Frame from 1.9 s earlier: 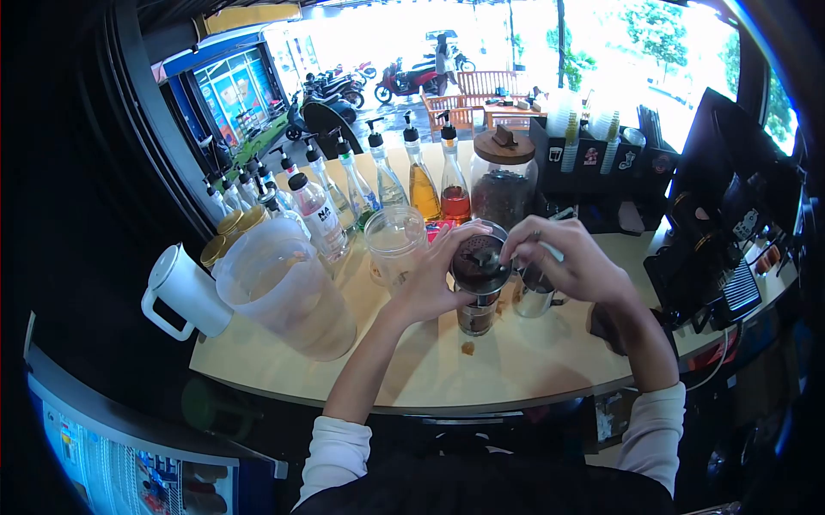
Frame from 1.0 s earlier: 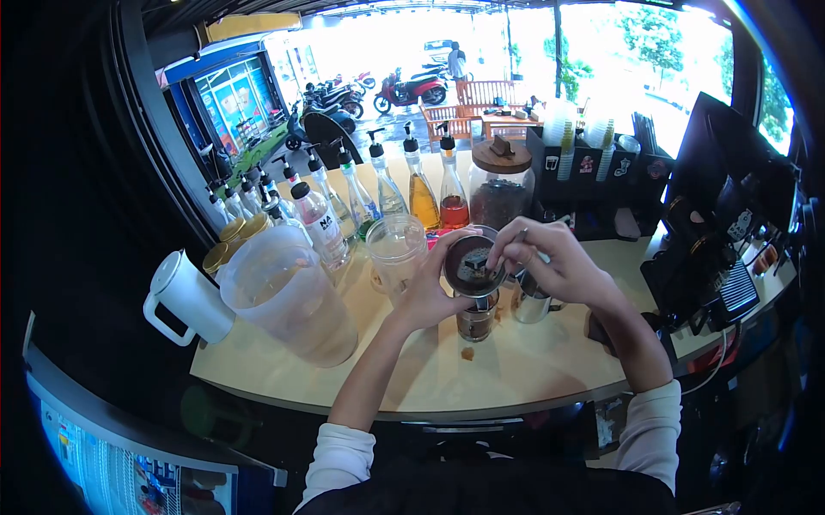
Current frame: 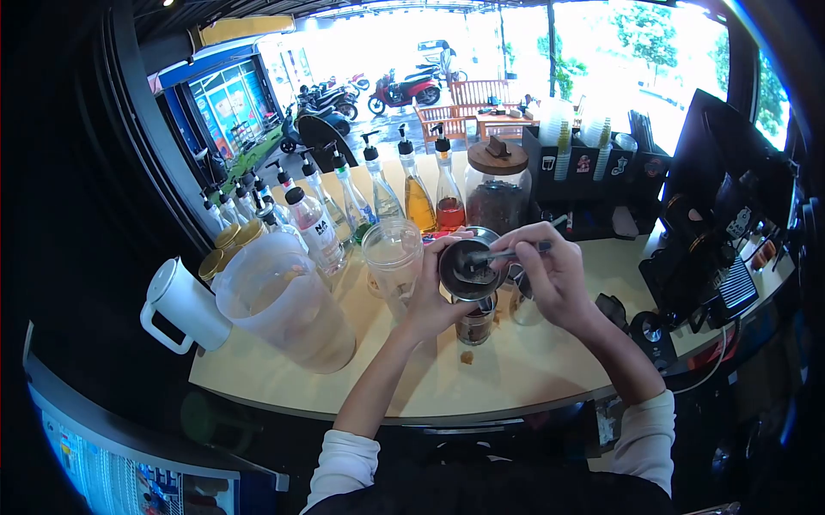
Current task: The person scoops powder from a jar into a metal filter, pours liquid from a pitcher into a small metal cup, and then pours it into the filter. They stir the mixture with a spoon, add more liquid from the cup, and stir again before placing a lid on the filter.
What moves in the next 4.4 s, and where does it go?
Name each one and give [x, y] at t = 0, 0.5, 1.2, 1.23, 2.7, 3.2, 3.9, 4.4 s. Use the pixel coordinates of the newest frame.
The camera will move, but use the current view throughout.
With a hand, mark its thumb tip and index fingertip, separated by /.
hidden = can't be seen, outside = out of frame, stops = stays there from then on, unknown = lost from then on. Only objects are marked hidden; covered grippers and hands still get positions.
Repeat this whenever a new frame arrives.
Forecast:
metal spoon: [504, 254] [499, 271] [499, 256] [497, 261] [561, 243] [507, 306] [502, 324] [505, 336]
left hand: [486, 297]/[460, 235] [483, 299]/[462, 236] [480, 295]/[473, 238] [480, 296]/[474, 238] [481, 295]/[463, 237] [481, 294]/[458, 241] [480, 300]/[453, 254] [481, 306]/[452, 256]
right hand: [509, 250]/[500, 247] [506, 266]/[497, 262] [518, 237]/[510, 241] [514, 241]/[507, 245] [618, 225]/[601, 232] [520, 320]/[518, 313] [509, 337]/[508, 332] [566, 298]/[569, 289]

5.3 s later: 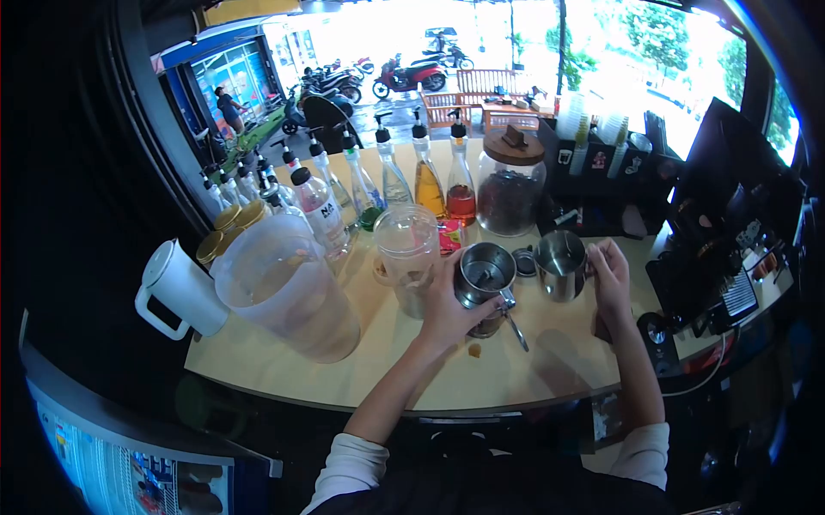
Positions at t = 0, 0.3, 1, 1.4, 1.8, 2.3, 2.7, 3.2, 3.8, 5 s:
small steel pitcher: [561, 264] [553, 247] [538, 233] [538, 233] [538, 234] [523, 229] [514, 230] [539, 230] [545, 229] [557, 295]
right hand: [589, 242]/[593, 257] [579, 218]/[590, 233] [549, 202]/[573, 212] [548, 205]/[575, 213] [548, 207]/[576, 214] [532, 200]/[556, 204] [524, 202]/[549, 203] [551, 203]/[577, 207] [557, 203]/[585, 209] [583, 278]/[588, 289]

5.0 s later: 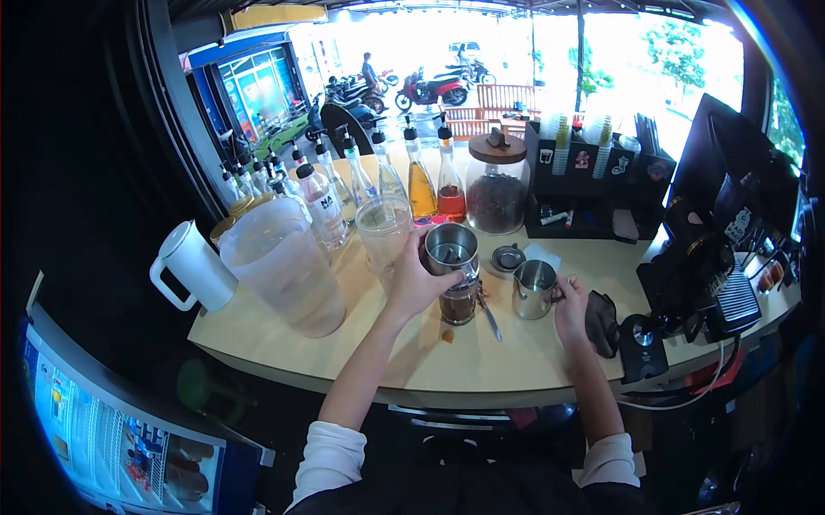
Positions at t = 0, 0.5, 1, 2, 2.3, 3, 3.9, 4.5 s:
left hand: [458, 270]/[435, 225] [461, 274]/[437, 229] [417, 278]/[382, 242] [391, 279]/[359, 241] [389, 278]/[355, 239] [389, 281]/[353, 240] [388, 280]/[355, 242] [395, 280]/[359, 245]
right hand: [559, 271]/[564, 282] [560, 278]/[564, 289] [568, 275]/[570, 279] [397, 249]/[397, 244] [398, 245]/[393, 240] [385, 266]/[381, 258] [375, 250]/[379, 247] [393, 225]/[396, 217]

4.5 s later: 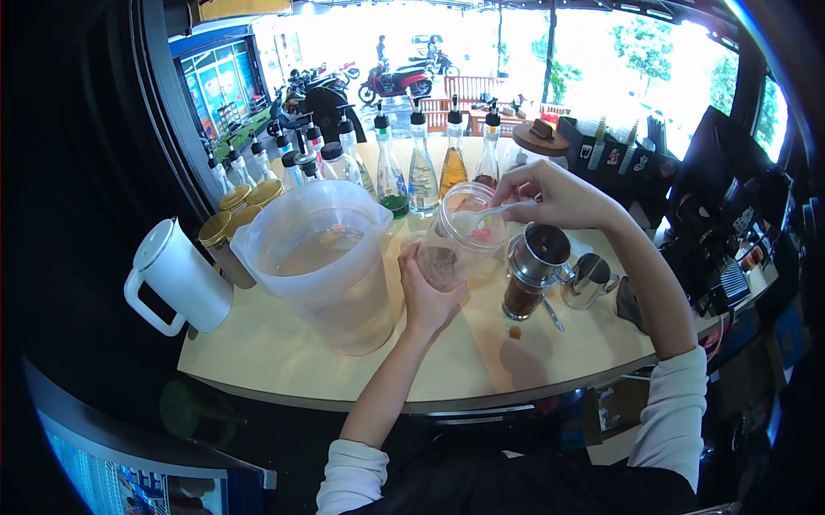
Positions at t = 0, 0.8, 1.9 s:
clear plastic powder jar: [460, 236] [443, 240] [445, 239]
clear plastic scoop: [483, 215] [575, 218] [569, 220]
left hand: [462, 279]/[417, 240] [470, 284]/[430, 251] [474, 281]/[437, 246]
right hand: [507, 217]/[502, 208] [600, 228]/[597, 219] [596, 239]/[593, 223]

